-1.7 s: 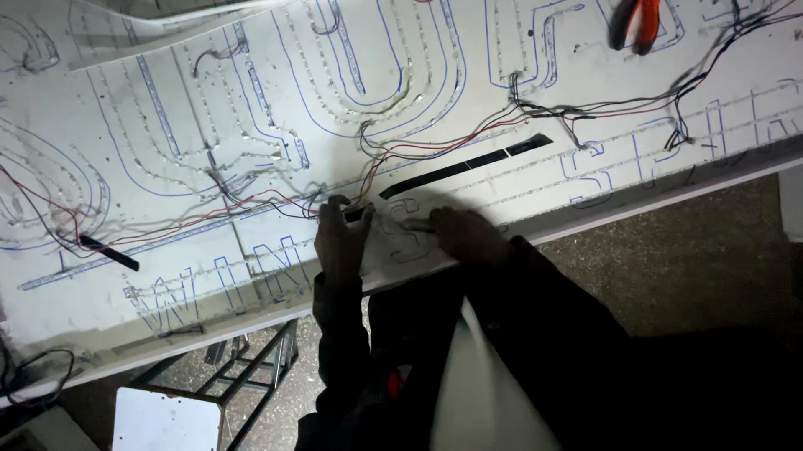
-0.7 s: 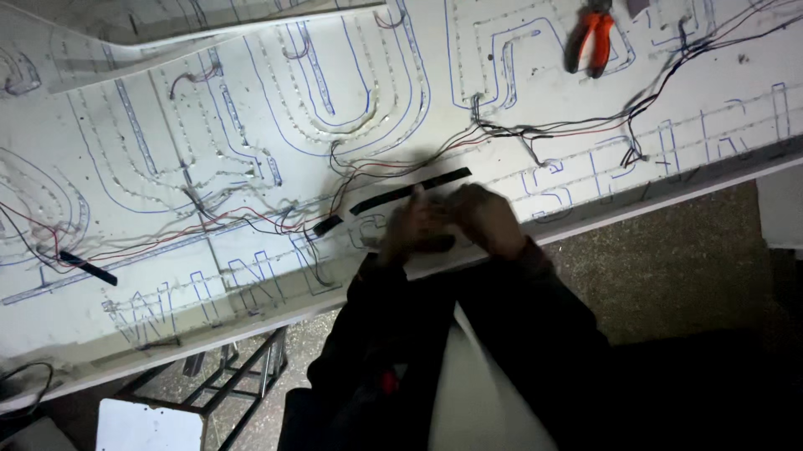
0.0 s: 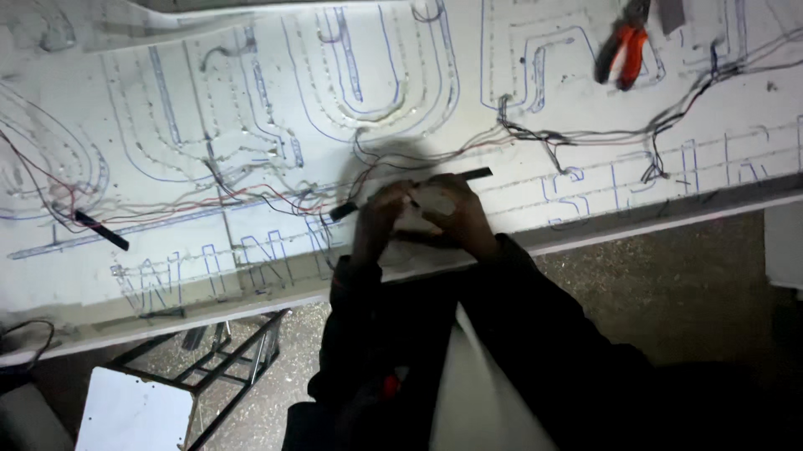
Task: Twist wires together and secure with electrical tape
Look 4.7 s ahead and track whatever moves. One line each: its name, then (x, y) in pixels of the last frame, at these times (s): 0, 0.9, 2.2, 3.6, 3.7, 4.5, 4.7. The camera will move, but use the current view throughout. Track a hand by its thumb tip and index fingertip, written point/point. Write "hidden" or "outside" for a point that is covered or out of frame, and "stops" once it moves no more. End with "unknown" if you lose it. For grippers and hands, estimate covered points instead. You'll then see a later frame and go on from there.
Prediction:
short black tape piece: (413, 195) (405, 147) (371, 152) (379, 166) (380, 167) (373, 152) (370, 139)
red and black wires: (379, 159) (386, 151) (373, 146) (382, 152) (383, 151) (378, 144) (378, 143)
left hand: (399, 183)/(403, 179) (382, 154)/(379, 146) (369, 156)/(362, 138) (374, 154)/(379, 148) (375, 153)/(382, 149) (375, 152)/(379, 144) (373, 156)/(365, 132)
right hand: (415, 210)/(427, 199) (404, 140)/(385, 137) (378, 151)/(379, 148) (395, 151)/(401, 146) (394, 152)/(398, 145) (374, 142)/(378, 143) (374, 141)/(380, 137)

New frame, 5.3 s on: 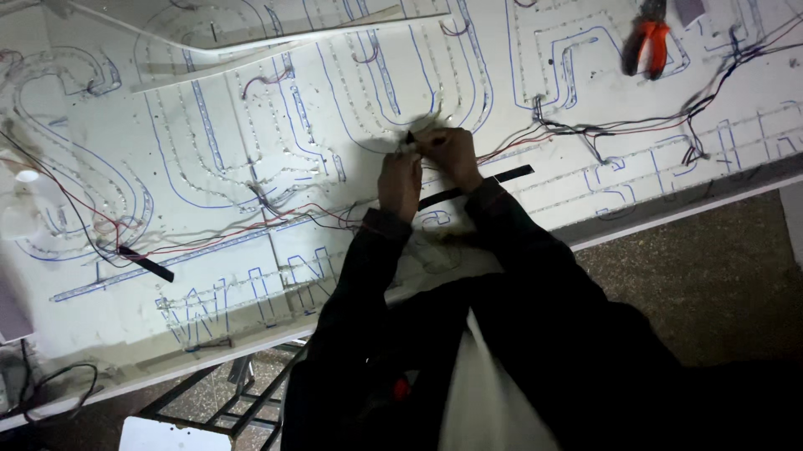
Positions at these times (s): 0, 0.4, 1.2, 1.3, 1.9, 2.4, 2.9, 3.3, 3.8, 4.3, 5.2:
short black tape piece: (410, 139) (424, 159) (422, 164) (423, 162) stops
right hand: (409, 143)/(419, 144) (426, 156)/(432, 139) (429, 159)/(426, 155) (426, 156)/(425, 152) (424, 141)/(431, 144) (427, 155)/(433, 136) (431, 165)/(427, 159) (430, 149)/(432, 149) (423, 153)/(428, 145) (432, 160)/(428, 146) (430, 148)/(436, 155)

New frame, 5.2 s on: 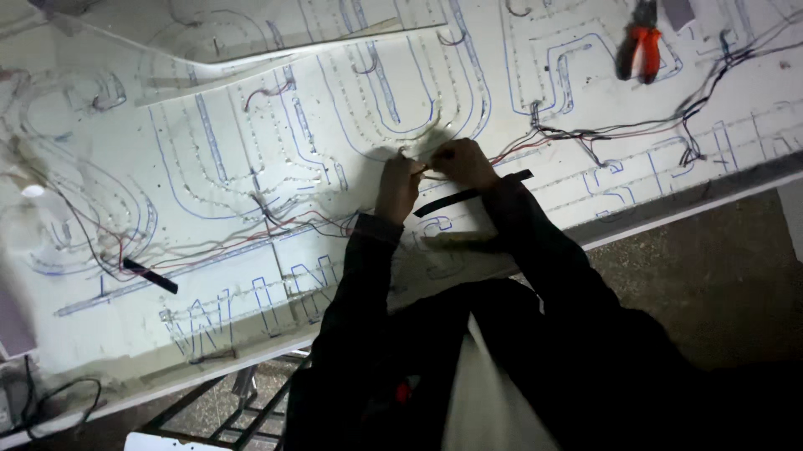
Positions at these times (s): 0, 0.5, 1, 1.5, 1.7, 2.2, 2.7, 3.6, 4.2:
short black tape piece: (434, 205) (434, 205) (434, 205) (434, 205) (434, 205) (434, 205) (425, 210) (445, 181) (434, 181)
left hand: (423, 170)/(426, 164) (423, 166)/(424, 156) (426, 168)/(429, 167) (425, 174)/(428, 167) (419, 169)/(426, 164) (421, 171)/(423, 165) (400, 160)/(406, 149) (419, 175)/(426, 172) (426, 177)/(420, 178)
right hand: (431, 156)/(438, 162) (434, 164)/(434, 151) (430, 164)/(426, 149) (437, 165)/(435, 163) (438, 151)/(430, 147) (437, 165)/(436, 159) (416, 225)/(421, 206) (454, 175)/(453, 180) (433, 184)/(437, 183)

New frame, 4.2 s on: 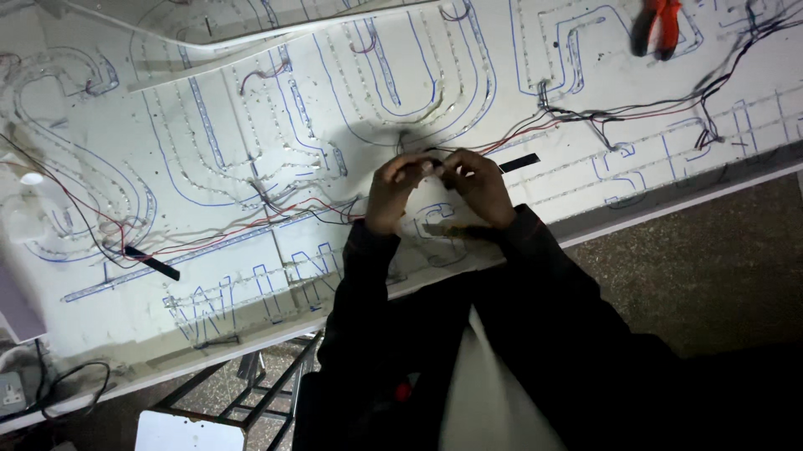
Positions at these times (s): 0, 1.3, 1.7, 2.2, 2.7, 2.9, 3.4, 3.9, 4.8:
short black tape piece: (438, 168) (446, 125) (426, 162) (417, 157) (413, 155) (409, 149) (411, 151) (412, 156) (419, 164)
red and black wires: (428, 150) (421, 153) (414, 151) (410, 152) (410, 154) (408, 155) (409, 154) (409, 154) (419, 149)
left hand: (429, 164)/(423, 164) (412, 163)/(414, 155) (403, 151)/(406, 145) (407, 153)/(404, 150) (406, 155)/(402, 152) (402, 154)/(400, 154) (404, 151)/(399, 144) (402, 152)/(405, 144) (401, 149)/(408, 146)
right hand: (437, 171)/(441, 170) (447, 136)/(443, 147) (432, 172)/(434, 169) (421, 163)/(419, 160) (408, 180)/(415, 163) (404, 173)/(412, 160) (415, 144)/(413, 138) (409, 180)/(408, 157) (442, 145)/(441, 147)

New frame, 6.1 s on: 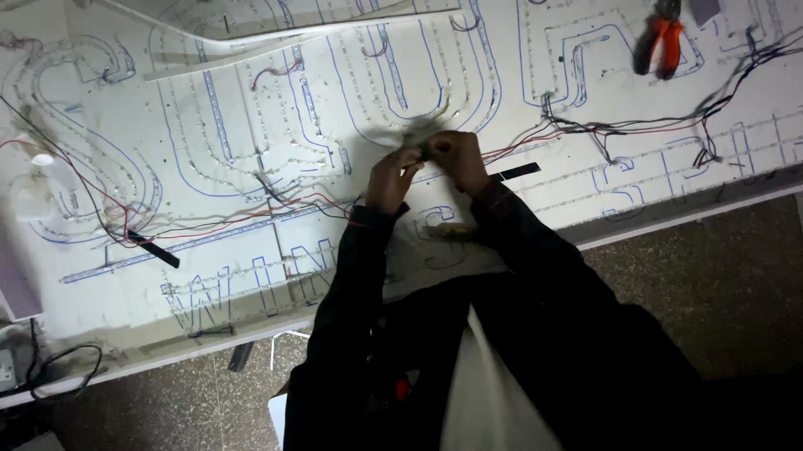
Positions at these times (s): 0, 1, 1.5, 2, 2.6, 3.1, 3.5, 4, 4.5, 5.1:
right hand: (427, 143)/(427, 147) (434, 159)/(429, 140) (431, 166)/(424, 154) (428, 159)/(429, 154) (426, 144)/(430, 143) (437, 134)/(436, 134) (433, 158)/(426, 139) (431, 149)/(425, 148) (420, 154)/(429, 164) (432, 145)/(437, 146)

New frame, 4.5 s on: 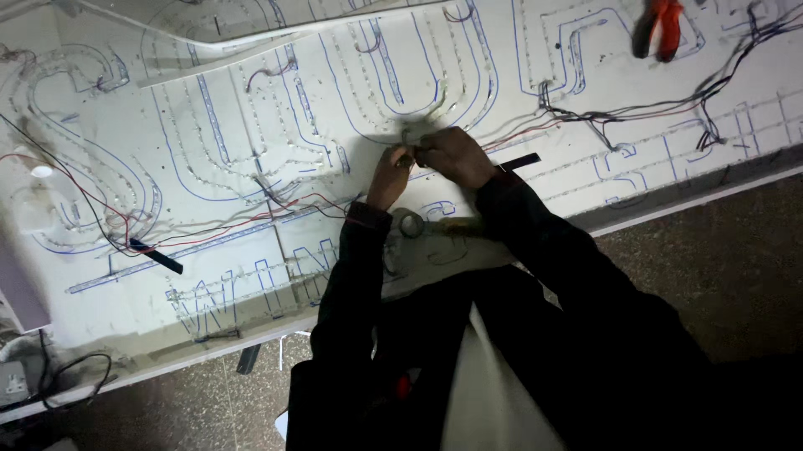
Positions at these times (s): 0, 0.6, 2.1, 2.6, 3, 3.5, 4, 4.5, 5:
right hand: (411, 153)/(421, 162) (423, 143)/(429, 143) (432, 150)/(426, 144) (422, 162)/(433, 165) (421, 148)/(421, 144) (426, 144)/(433, 148) (429, 142)/(428, 123) (433, 153)/(430, 139) (427, 154)/(428, 150)

